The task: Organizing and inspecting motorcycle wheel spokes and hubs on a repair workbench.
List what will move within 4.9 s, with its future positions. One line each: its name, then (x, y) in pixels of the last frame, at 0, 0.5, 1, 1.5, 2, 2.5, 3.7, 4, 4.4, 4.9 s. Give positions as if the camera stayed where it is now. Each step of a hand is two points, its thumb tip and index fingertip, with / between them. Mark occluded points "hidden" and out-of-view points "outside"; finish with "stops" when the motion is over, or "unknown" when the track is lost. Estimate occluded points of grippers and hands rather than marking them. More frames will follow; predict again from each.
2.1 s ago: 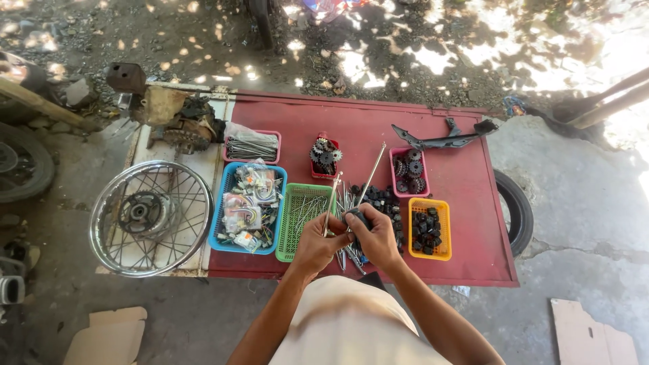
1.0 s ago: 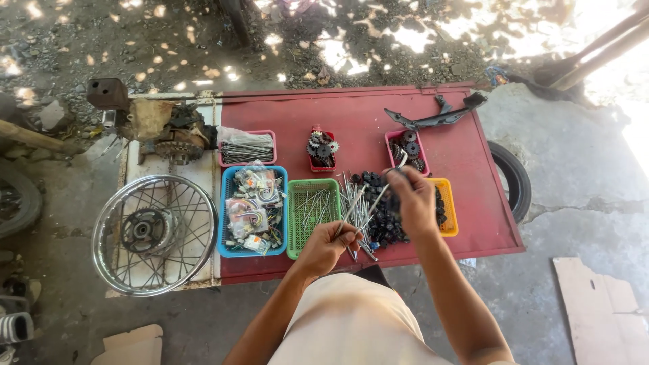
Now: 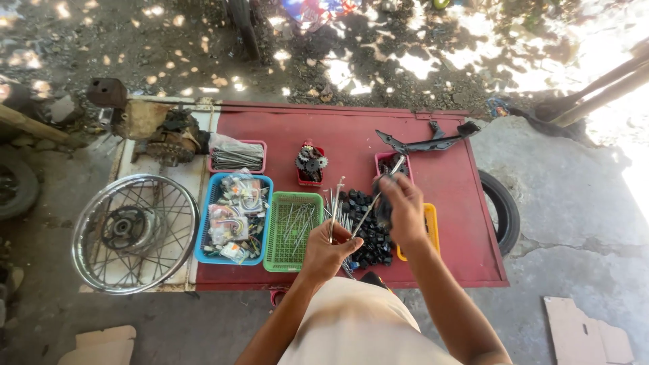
dark scouring cloth: (383, 203) (359, 201) (331, 217) (348, 214) (376, 192) (349, 200) (351, 229) (345, 224) (324, 280) (325, 253)
metal wheel spoke: (374, 201) (350, 202) (354, 194) (367, 182) (366, 199) (344, 205) (339, 186) (341, 186) (319, 228) hidden
metal wheel spoke: (336, 209) (307, 211) (308, 209) (329, 200) (331, 210) (302, 216) (319, 214) (308, 214) (292, 245) (303, 230)
left hand: (362, 244)/(350, 241) (322, 241)/(317, 237) (318, 240)/(314, 240) (346, 233)/(341, 231) (347, 241)/(343, 239) (319, 249)/(311, 245) (335, 232)/(338, 235) (314, 225)/(325, 237) (291, 260)/(299, 263) (297, 245)/(308, 248)
right hand: (385, 179)/(378, 184) (362, 176)/(355, 180) (323, 212)/(322, 217) (344, 203)/(342, 208) (378, 163)/(373, 170) (347, 178)/(343, 183) (342, 225)/(333, 220) (333, 221)/(330, 221) (315, 273)/(317, 280) (316, 239)/(317, 243)

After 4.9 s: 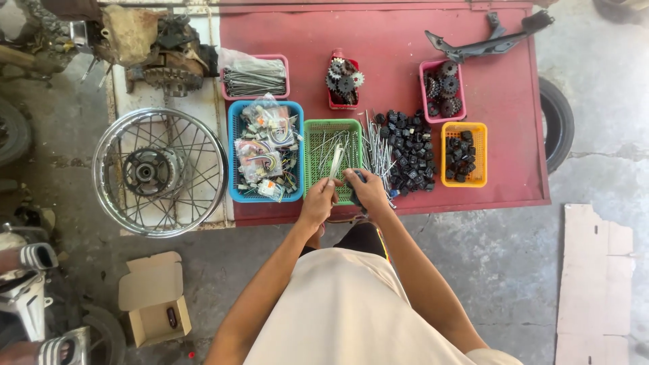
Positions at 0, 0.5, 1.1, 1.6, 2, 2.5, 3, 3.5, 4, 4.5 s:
dark scouring cloth: (357, 187) (408, 159) (417, 162) (393, 173) (435, 168) (439, 176) (489, 173) (420, 190) (413, 190) (480, 157)
metal wheel spoke: hidden (391, 160) (438, 135) (419, 135) (415, 169) (466, 146) (458, 181) (432, 163) (438, 158) (462, 159)
metal wheel spoke: (335, 165) (378, 162) (406, 149) (367, 148) (380, 172) (409, 149) (425, 175) (378, 165) (385, 156) (426, 158)
left hand: (329, 182)/(342, 185) (370, 179)/(384, 189) (415, 176)/(421, 178) (385, 188)/(382, 181) (380, 199)/(387, 204) (429, 196)/(424, 184) (420, 207)/(427, 211) (391, 202)/(390, 197) (399, 202)/(393, 194) (434, 192)/(438, 193)
right hand: (347, 172)/(347, 175) (392, 155)/(391, 156) (422, 149)/(410, 148) (387, 167)/(379, 169) (448, 144)/(432, 145) (436, 170)/(423, 171) (513, 140)/(490, 143) (419, 172)/(407, 172) (404, 185)/(393, 184) (487, 133)/(467, 137)

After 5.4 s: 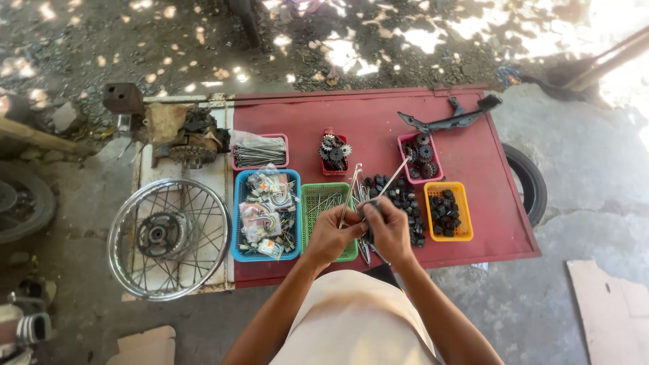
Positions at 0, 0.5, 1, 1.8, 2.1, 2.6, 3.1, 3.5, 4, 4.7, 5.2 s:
dark scouring cloth: (370, 213) (424, 212) (401, 207) (373, 219) (416, 207) (395, 218) (396, 217) (412, 204) (382, 211) (416, 201) (373, 217)
metal wheel spoke: (385, 188) (402, 219) (411, 180) (386, 190) (395, 215) (407, 189) (408, 186) (396, 210) (387, 194) (408, 200) (385, 190)
metal wheel spoke: (349, 196) (374, 214) (374, 196) (349, 199) (367, 213) (369, 198) (373, 199) (364, 213) (355, 206) (377, 209) (349, 204)
left hand: (368, 229)/(364, 225) (380, 245)/(381, 245) (397, 226)/(394, 225) (369, 231)/(363, 228) (370, 238)/(373, 242) (391, 229)/(386, 226) (392, 228)/(391, 227) (379, 246)/(376, 242) (371, 237)/(369, 235) (396, 235)/(395, 235) (372, 234)/(366, 230)
right hand: (366, 208)/(358, 210) (431, 192)/(418, 192) (399, 194)/(391, 195) (369, 209)/(363, 212) (425, 183)/(413, 184) (391, 209)/(385, 210) (394, 204)/(386, 206) (418, 178)/(406, 180) (379, 201)/(372, 205) (413, 189)/(402, 194) (372, 209)/(365, 211)

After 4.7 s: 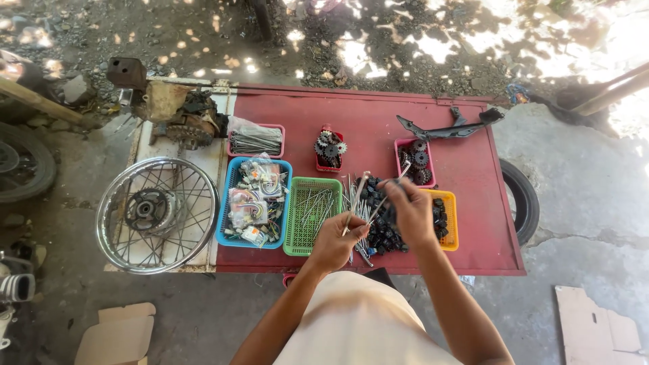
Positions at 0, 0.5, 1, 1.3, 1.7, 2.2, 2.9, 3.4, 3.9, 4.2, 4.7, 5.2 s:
dark scouring cloth: (392, 199) (349, 211) (341, 214) (384, 206) (363, 217) (352, 222) (327, 244) (330, 227) (374, 201) (369, 191) (354, 199) (339, 204)
metal wheel spoke: (385, 198) (364, 185) (356, 188) (373, 206) (373, 190) (361, 190) (324, 224) hidden hidden hidden hidden hidden
metal wheel spoke: hidden hidden hidden hidden hidden hidden hidden hidden (360, 185) (379, 172) (363, 169) (359, 178)
metal wheel spoke: (354, 204) (327, 196) (325, 196) (341, 209) (339, 199) (335, 205) (304, 219) (310, 209) (347, 190) (355, 175) (331, 183) (324, 179)
left hand: (370, 231)/(369, 231) (346, 228)/(341, 224) (340, 229)/(336, 227) (353, 238)/(352, 236) (360, 233)/(354, 231) (351, 231)/(349, 233) (302, 234)/(314, 236) (305, 225)/(318, 229) (341, 211)/(353, 216) (363, 197)/(367, 203) (350, 203)/(350, 200) (338, 206)/(331, 209)
right hand: (390, 187)/(380, 190) (349, 203)/(342, 205) (336, 209)/(329, 212) (390, 184)/(378, 184) (358, 207)/(353, 209) (351, 213)/(343, 212) (319, 244)/(324, 254) (321, 214)/(320, 221) (378, 186)/(369, 184) (368, 189)/(362, 186) (357, 190)/(345, 187) (337, 198)/(330, 197)

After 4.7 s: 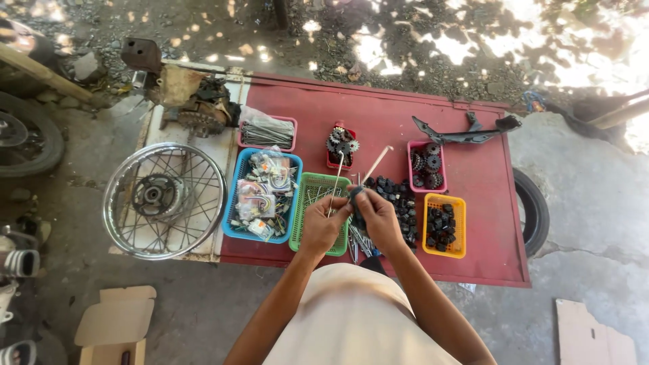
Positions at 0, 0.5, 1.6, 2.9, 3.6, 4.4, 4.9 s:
dark scouring cloth: (358, 202) (343, 207) (416, 199) (417, 194) (407, 198) (363, 201) (418, 185)
metal wheel spoke: (369, 173) (364, 182) (399, 198) (394, 198) (393, 195) (383, 176) (401, 188)
metal wheel spoke: (336, 185) (329, 181) (368, 190) (349, 185) (351, 186) (342, 169) (359, 180)
left hand: (353, 206)/(353, 202) (342, 208)/(335, 211) (376, 223)/(375, 221) (363, 226)/(355, 217) (368, 225)/(356, 222) (355, 209)/(345, 208) (375, 222)/(360, 219)
right hand: (361, 194)/(350, 189) (341, 200)/(334, 198) (427, 175)/(413, 178) (428, 174)/(416, 174) (415, 176)/(403, 176) (365, 192)/(358, 193) (425, 163)/(413, 166)

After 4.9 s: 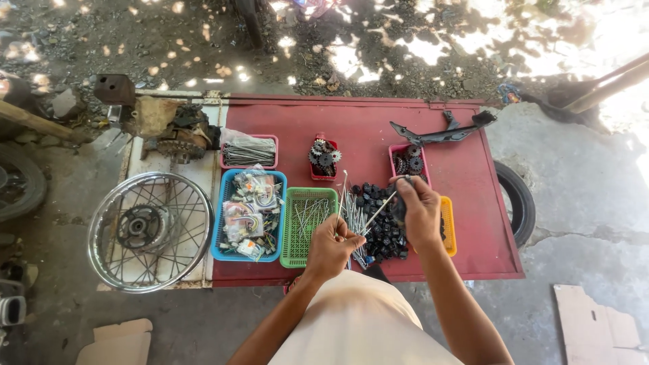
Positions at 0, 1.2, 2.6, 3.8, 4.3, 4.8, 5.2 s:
dark scouring cloth: (400, 201) (369, 219) (377, 219) (336, 262) (341, 242) (377, 230) (385, 224)
metal wheel spoke: (383, 205) (357, 215) (356, 225) (329, 244) hidden hidden hidden
metal wheel spoke: (342, 201) (320, 205) (318, 217) (313, 236) (338, 229) (381, 214) (386, 205)
left hand: (362, 241)/(347, 240) (338, 249)/(322, 246) (340, 259)/(323, 255) (312, 251)/(320, 254) (331, 244)/(340, 251) (363, 253)/(363, 249) (374, 251)/(373, 251)
right hand: (403, 179)/(392, 183) (371, 200)/(362, 201) (377, 198)/(368, 197) (328, 263)/(330, 271) (347, 221)/(339, 236) (374, 223)/(369, 223) (378, 214)/(379, 221)

